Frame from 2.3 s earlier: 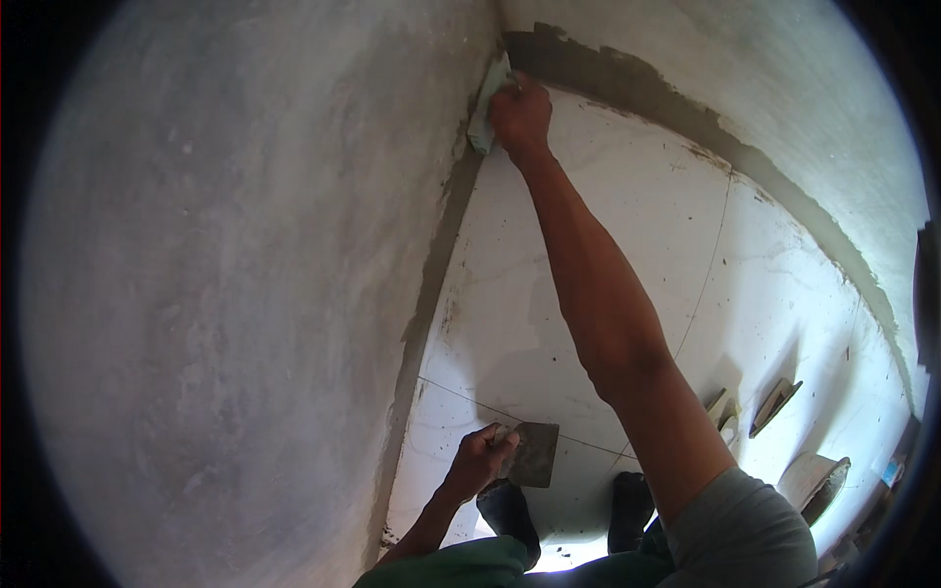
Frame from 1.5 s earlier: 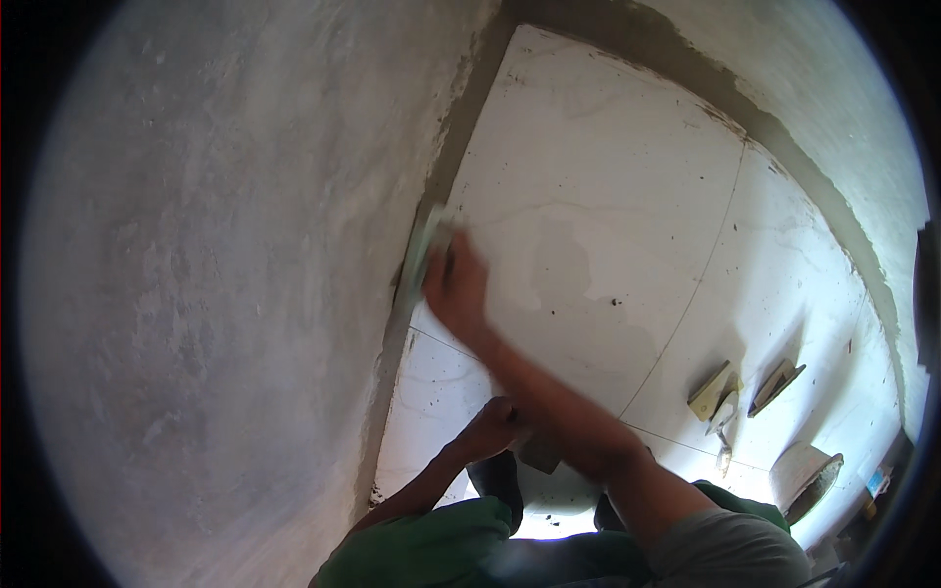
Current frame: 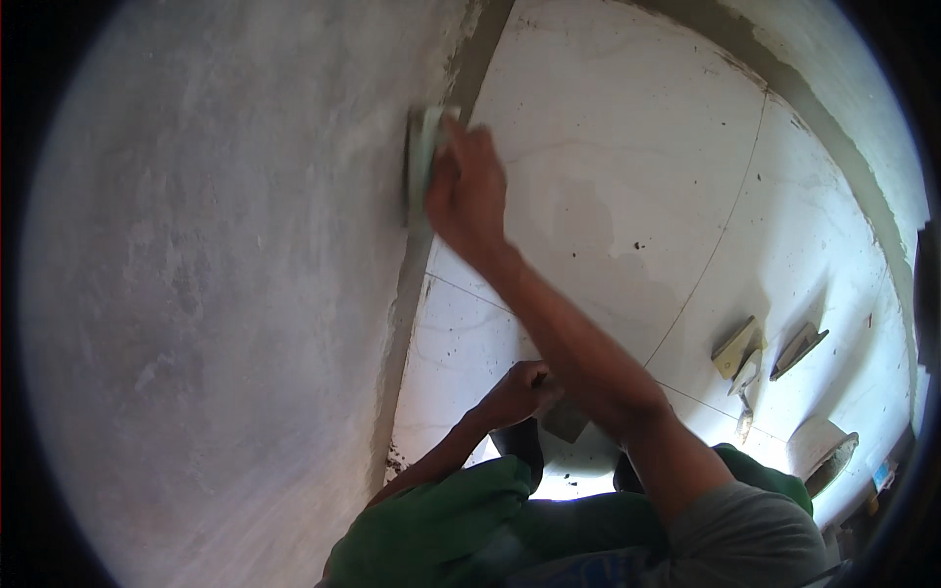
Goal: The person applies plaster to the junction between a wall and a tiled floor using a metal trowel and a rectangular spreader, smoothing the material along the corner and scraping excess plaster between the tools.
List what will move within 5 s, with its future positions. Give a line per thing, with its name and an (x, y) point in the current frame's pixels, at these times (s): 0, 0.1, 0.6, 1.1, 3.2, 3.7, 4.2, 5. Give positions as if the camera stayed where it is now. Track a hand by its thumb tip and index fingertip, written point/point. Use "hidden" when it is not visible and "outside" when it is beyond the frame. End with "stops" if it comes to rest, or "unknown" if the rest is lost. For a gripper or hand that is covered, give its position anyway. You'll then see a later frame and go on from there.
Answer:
light green plastic float: (425, 162) (453, 125) (463, 104) (437, 172) (469, 196) (473, 293) (594, 25) (489, 157)
square metal scraper: (565, 417) (564, 408) (564, 402) (566, 420) (576, 437) (525, 473) (507, 478) (508, 517)
left hand: (561, 383)/(562, 372) (565, 386)/(564, 381) (562, 380)/(551, 391) (563, 393)/(563, 378) (566, 424)/(573, 420) (512, 464)/(517, 451) (484, 474)/(484, 474) (479, 520)/(484, 521)
right hand: (452, 168)/(451, 132) (473, 119)/(475, 86) (488, 87)/(484, 73) (453, 166)/(456, 140) (472, 191)/(463, 177) (467, 273)/(449, 270) (588, 6)/outside (514, 147)/(476, 147)

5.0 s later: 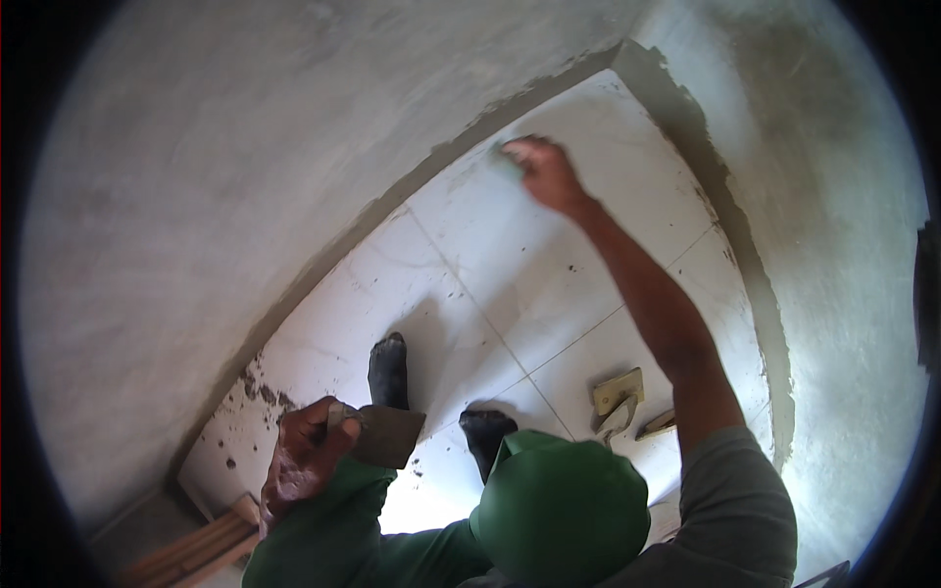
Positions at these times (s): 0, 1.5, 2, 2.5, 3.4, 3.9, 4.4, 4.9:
light green plastic float: (509, 160) (414, 225) (442, 255) (407, 303) (393, 232) (376, 226) (389, 212) (469, 174)
square metal scraper: (384, 435) (353, 438) (357, 448) (384, 469) (310, 549) hidden hidden hidden
left hand: (355, 424)/(355, 432) (336, 427)/(338, 433) (343, 433)/(351, 428) (376, 455)/(381, 448) (294, 540)/(292, 533) unknown
right hand: (528, 165)/(506, 148) (419, 241)/(400, 220) (445, 248)/(429, 234) (418, 281)/(405, 269) (405, 227)/(401, 223) (383, 232)/(392, 219) (395, 218)/(408, 205) (480, 175)/(489, 163)

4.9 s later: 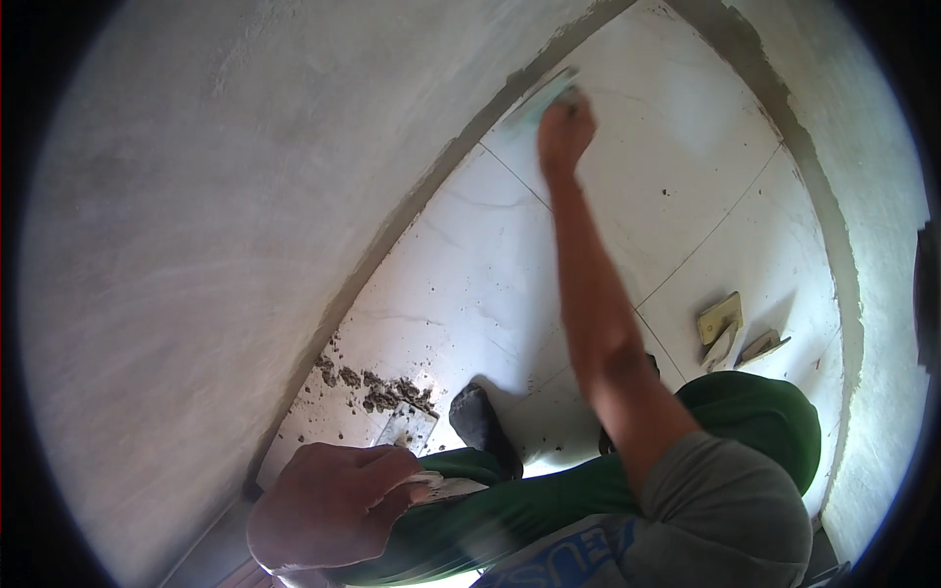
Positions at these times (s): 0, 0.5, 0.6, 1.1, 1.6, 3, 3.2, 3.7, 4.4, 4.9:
light green plastic float: (538, 103) (398, 266) (437, 203) (408, 210) (399, 228) (374, 261) (418, 209) (385, 235) (399, 217) (476, 131)
right hand: (551, 102)/(556, 90) (418, 243)/(423, 221) (449, 195)/(457, 175) (419, 207)/(430, 189) (402, 233)/(410, 214) (395, 240)/(401, 220) (423, 207)/(432, 190) (408, 214)/(421, 192) (424, 198)/(436, 175) (485, 134)/(496, 116)

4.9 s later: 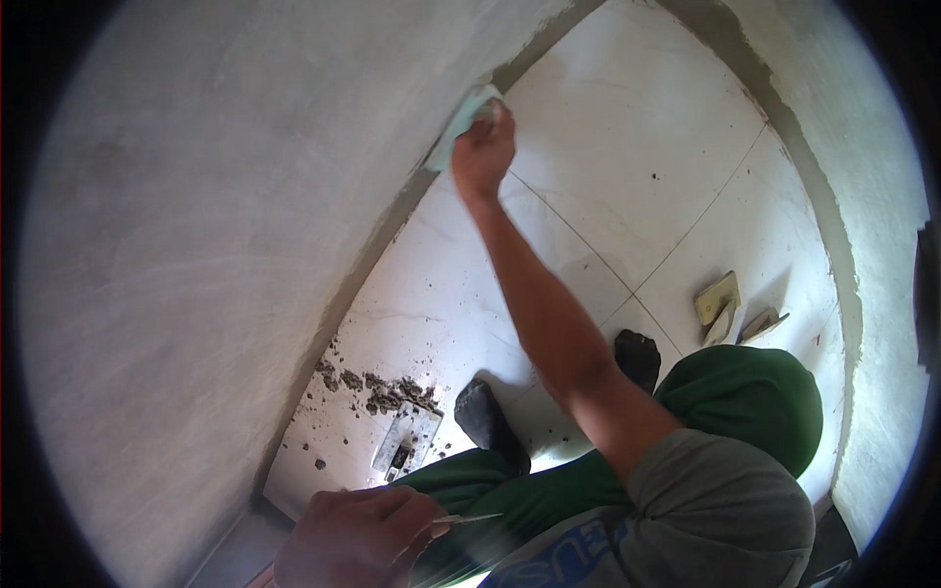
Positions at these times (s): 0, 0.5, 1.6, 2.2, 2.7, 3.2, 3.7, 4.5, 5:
light green plastic float: (463, 126) (464, 140) (502, 80) (448, 149) (372, 232) (424, 166) (394, 216) (376, 221) (410, 204)
square metal scraper: (466, 519) (484, 527) (465, 515) (483, 530) (467, 521) (449, 521) (463, 531) (464, 525) (464, 523)
left hand: (441, 526)/(440, 513) (459, 534)/(461, 519) (438, 523)/(443, 510) (454, 531)/(458, 522) (428, 534)/(433, 526) (421, 536)/(425, 528) (428, 544)/(430, 536) (437, 536)/(430, 527) (437, 539)/(428, 528)
right hand: (471, 128)/(482, 111) (468, 135)/(479, 121) (515, 75)/(523, 64) (456, 145)/(465, 128) (397, 204)/(409, 184) (436, 168)/(439, 148) (422, 190)/(426, 172) (400, 201)/(411, 177) (414, 200)/(430, 181)

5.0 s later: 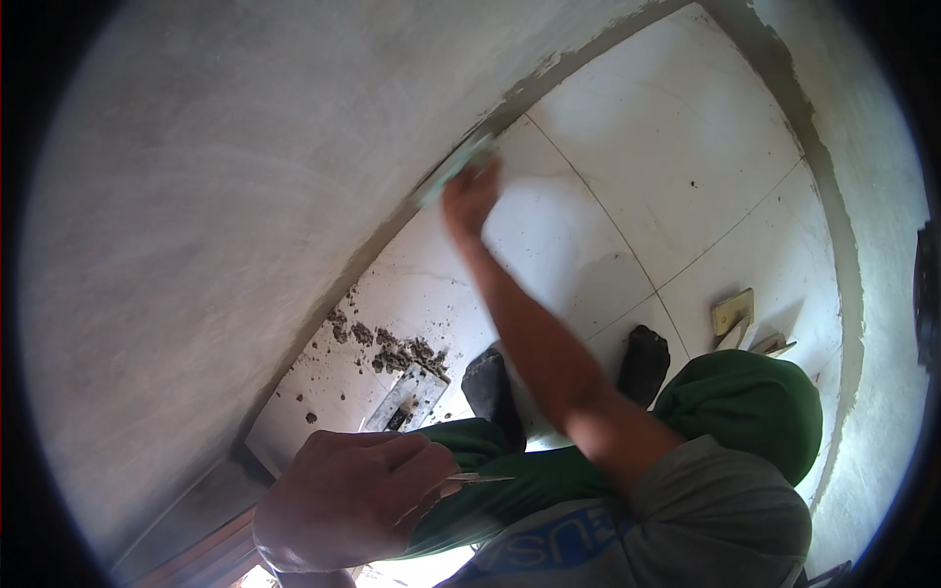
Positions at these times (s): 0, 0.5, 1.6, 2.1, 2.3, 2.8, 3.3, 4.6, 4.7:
light green plastic float: (456, 168) (464, 178) (526, 158) (460, 164) (446, 174) (426, 210) (465, 235) (412, 343) (412, 343)
square metal scraper: (478, 479) (474, 500) (466, 481) (487, 484) (471, 472) (497, 479) hidden (484, 224) (493, 222)
left hand: (446, 495)/(439, 481) (439, 511)/(432, 495) (434, 492)/(423, 480) (448, 488)/(439, 475) (444, 489)/(432, 473) (453, 492)/(450, 472) (450, 508)/(469, 480) (479, 265)/(492, 253) (489, 262)/(502, 251)
right hand: (461, 164)/(479, 149) (457, 187)/(464, 179) (555, 153)/(542, 138) (476, 162)/(483, 152) (477, 161)/(480, 155) (427, 214)/(436, 202) (465, 216)/(456, 213) (510, 243)/(506, 234) (516, 241)/(511, 233)

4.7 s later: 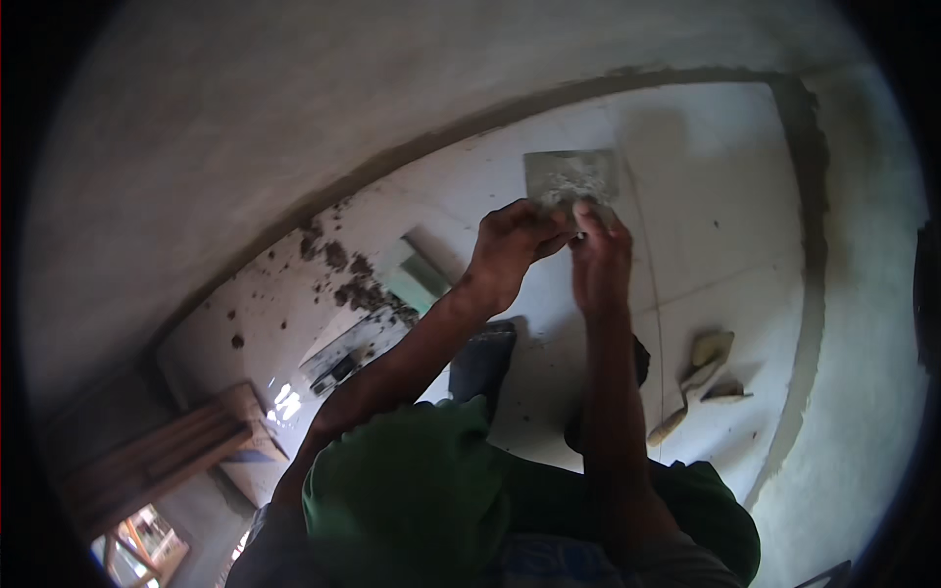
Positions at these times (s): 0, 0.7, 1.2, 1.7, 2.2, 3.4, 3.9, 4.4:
square metal scraper: (570, 179) (661, 114) (630, 121) (536, 145) (495, 172) (503, 143) (496, 147) (509, 147)
left hand: (553, 215)/(562, 212) (293, 288)/(291, 281) (271, 330)/(256, 338) (265, 325)/(249, 335) stops
right hand: (587, 208)/(580, 199) (660, 135)/(663, 130) (623, 142)/(619, 121) (534, 173)/(522, 140) (519, 191)/(503, 175) (531, 167)/(511, 141) (526, 177)/(507, 152) (537, 169)/(519, 151)

